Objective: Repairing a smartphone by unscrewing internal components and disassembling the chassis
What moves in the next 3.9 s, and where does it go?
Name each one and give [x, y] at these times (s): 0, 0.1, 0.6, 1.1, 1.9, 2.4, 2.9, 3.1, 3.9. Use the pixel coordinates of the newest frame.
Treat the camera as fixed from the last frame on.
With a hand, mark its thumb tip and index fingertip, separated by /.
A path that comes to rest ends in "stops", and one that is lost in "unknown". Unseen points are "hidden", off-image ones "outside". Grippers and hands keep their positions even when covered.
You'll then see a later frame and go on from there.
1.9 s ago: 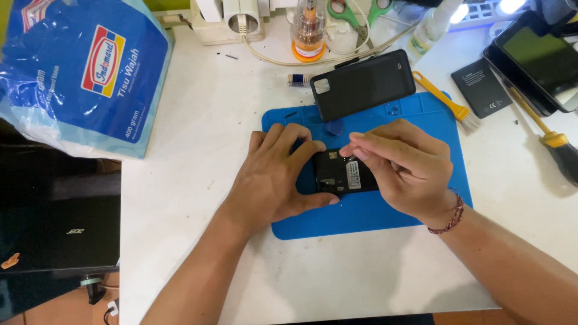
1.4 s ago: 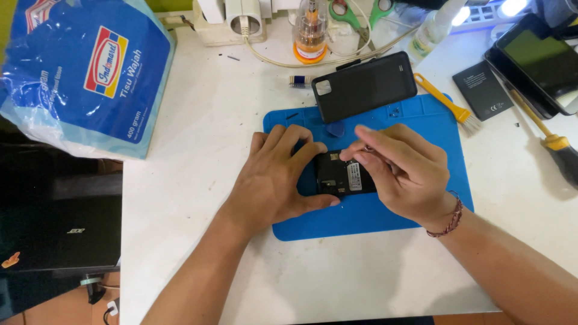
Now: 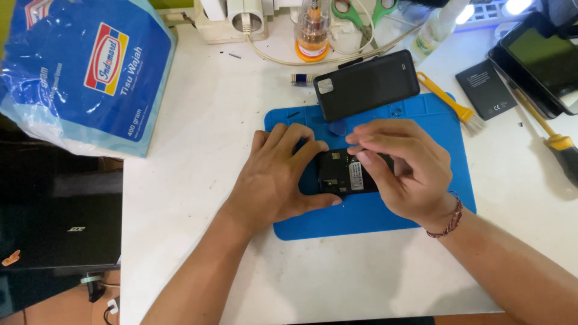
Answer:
small metal precision screwdriver: [360, 151] [358, 152] [359, 151] [359, 151] [359, 149] [362, 143] [371, 137] [390, 120] [458, 98]
black smartphone with exposed back: [357, 172] [356, 171] [356, 171] [357, 169] [357, 170] [360, 170] [362, 171] [363, 169] [369, 166]
left hand: [338, 202]/[324, 151] [339, 201]/[325, 151] [340, 202]/[324, 152] [340, 202]/[323, 152] [340, 202]/[322, 152] [345, 204]/[324, 150] [341, 168]/[336, 165] [335, 162]/[332, 166] [376, 123]/[371, 127]
right hand: [365, 150]/[364, 145] [365, 148]/[366, 143] [367, 148]/[368, 143] [367, 145]/[369, 143] [367, 146]/[359, 131] [371, 142]/[367, 127] [380, 132]/[384, 115] [406, 111]/[415, 87] [482, 70]/[478, 59]

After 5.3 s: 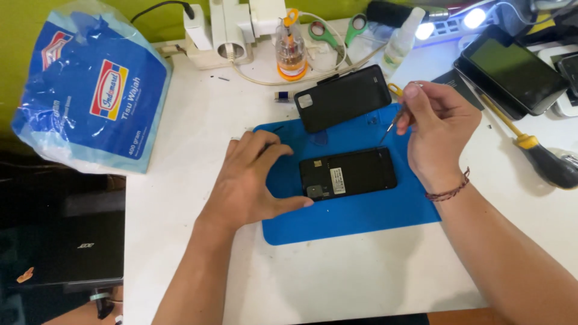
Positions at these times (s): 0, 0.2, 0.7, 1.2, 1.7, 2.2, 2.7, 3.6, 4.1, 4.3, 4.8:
small metal precision screwdriver: [396, 118] [402, 116] [340, 127] [310, 126] [302, 135] [301, 142] [301, 149] [294, 151] [296, 151] [296, 150] [293, 154]
black smartphone with exposed back: [348, 173] [348, 173] [343, 176] [338, 179] [332, 181] [326, 182] stops
right hand: [411, 85]/[406, 87] [428, 79]/[407, 95] [339, 128]/[337, 115] [308, 131]/[322, 98] [297, 143]/[309, 117] [296, 148]/[307, 129] [301, 153]/[307, 141] [294, 151]/[297, 147] [297, 149]/[301, 139] [302, 148]/[296, 135] [298, 153]/[295, 141]

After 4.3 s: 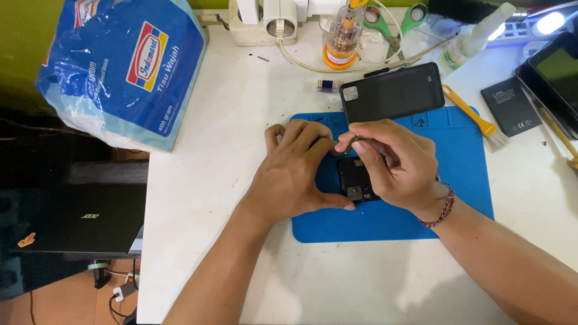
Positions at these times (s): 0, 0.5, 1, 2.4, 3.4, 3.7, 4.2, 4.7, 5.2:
small metal precision screwdriver: [350, 145] [347, 150] [351, 146] [372, 127] [363, 137] [361, 139] [367, 139] [472, 96] hidden
black smartphone with exposed back: [365, 181] [364, 181] [364, 181] [376, 178] [373, 179] [368, 181] [370, 180] [391, 175] [391, 175]
left hand: [356, 210]/[334, 147] [356, 210]/[333, 152] [356, 211]/[334, 153] [340, 153]/[336, 155] [353, 179]/[340, 157] [354, 184]/[339, 159] [346, 167]/[340, 161] [342, 151]/[340, 157] [384, 150]/[381, 176]
right hand: [357, 144]/[352, 129] [352, 149]/[350, 136] [355, 142]/[352, 132] [382, 117]/[388, 98] [366, 128]/[374, 113] [362, 134]/[369, 123] [369, 132]/[378, 121] [500, 65]/[508, 46] [535, 70]/[516, 50]

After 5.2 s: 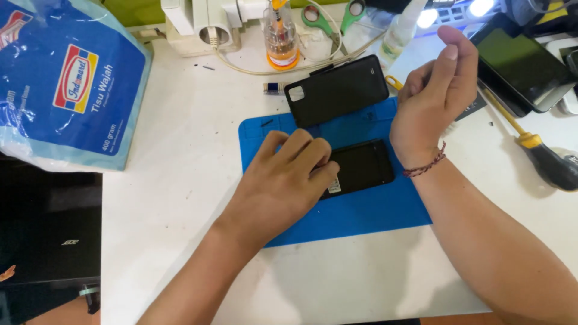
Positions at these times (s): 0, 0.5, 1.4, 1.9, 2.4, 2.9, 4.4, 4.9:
small metal precision screwdriver: hidden hidden hidden [397, 86] [306, 148] [305, 147] [283, 159] [288, 162]
black smartphone with exposed back: [349, 169] [349, 169] [344, 170] [341, 170] [331, 171] [327, 175] [316, 178] [316, 180]
left hand: [319, 147]/[318, 174] [369, 108]/[363, 118] [308, 205]/[290, 159] [304, 207]/[291, 154] [300, 199]/[286, 153] [299, 197]/[284, 152] [298, 199]/[281, 150] [299, 199]/[280, 155]
right hand: [456, 54]/[438, 36] [461, 53]/[419, 71] [450, 57]/[420, 86] [397, 87]/[365, 99] [305, 133]/[302, 152] [295, 153]/[300, 144] [287, 159]/[279, 150] [292, 161]/[288, 148]

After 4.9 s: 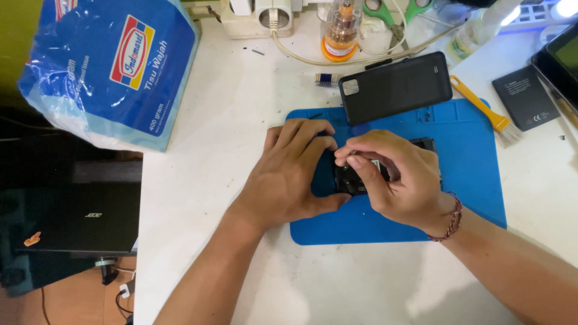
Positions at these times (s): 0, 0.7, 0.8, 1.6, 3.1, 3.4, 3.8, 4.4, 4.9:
small metal precision screwdriver: [349, 160] [343, 160] [350, 161] [347, 171] [354, 159] [354, 159] [351, 158] [350, 158] [365, 147]
black smartphone with exposed back: [360, 180] [359, 179] [362, 176] [372, 171] [364, 175] [363, 175] [375, 168] [361, 176] [371, 170]
left hand: [347, 198]/[332, 150] [347, 198]/[333, 149] [346, 199]/[332, 146] [346, 197]/[333, 148] [350, 201]/[336, 149] [348, 200]/[336, 148] [349, 199]/[335, 147] [349, 199]/[337, 147] [344, 187]/[340, 162]
right hand: [353, 159]/[349, 145] [347, 162]/[349, 151] [348, 155]/[357, 151] [350, 171]/[349, 161] [360, 154]/[363, 146] [358, 153]/[364, 146] [350, 159]/[362, 151] [353, 155]/[351, 142] [374, 144]/[380, 125]

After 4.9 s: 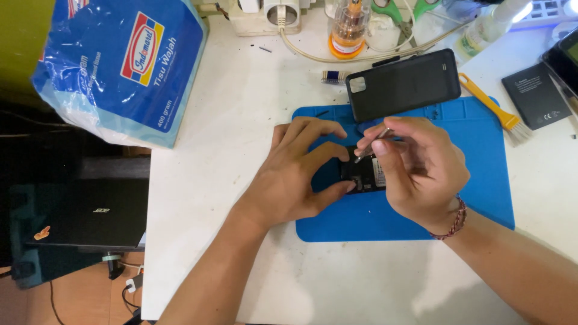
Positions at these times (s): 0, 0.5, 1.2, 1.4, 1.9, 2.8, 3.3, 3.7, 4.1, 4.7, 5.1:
small metal precision screwdriver: [372, 144] [468, 74] hidden hidden hidden hidden [420, 146] [386, 160] [396, 158] [395, 161] [380, 163]
black smartphone with exposed back: [377, 168] [391, 165] [391, 165] [391, 165] [391, 165] [389, 164] [379, 161] [371, 161] [375, 155] stops
left hand: [350, 184]/[347, 159] [345, 167]/[342, 165] [383, 147]/[394, 166] [421, 114]/[420, 123] [404, 101]/[428, 103] [353, 198]/[344, 144] [343, 188]/[336, 140] [345, 187]/[334, 140] [344, 181]/[332, 131] stops
right hand: [382, 141]/[387, 122] [492, 57]/[505, 32] [546, 50]/[536, 41] [550, 52]/[536, 44] [548, 52]/[533, 41] [492, 67]/[450, 89] [439, 125]/[419, 136] [384, 161]/[379, 153] [395, 158]/[395, 153] [394, 159]/[390, 152] [376, 165]/[388, 152]

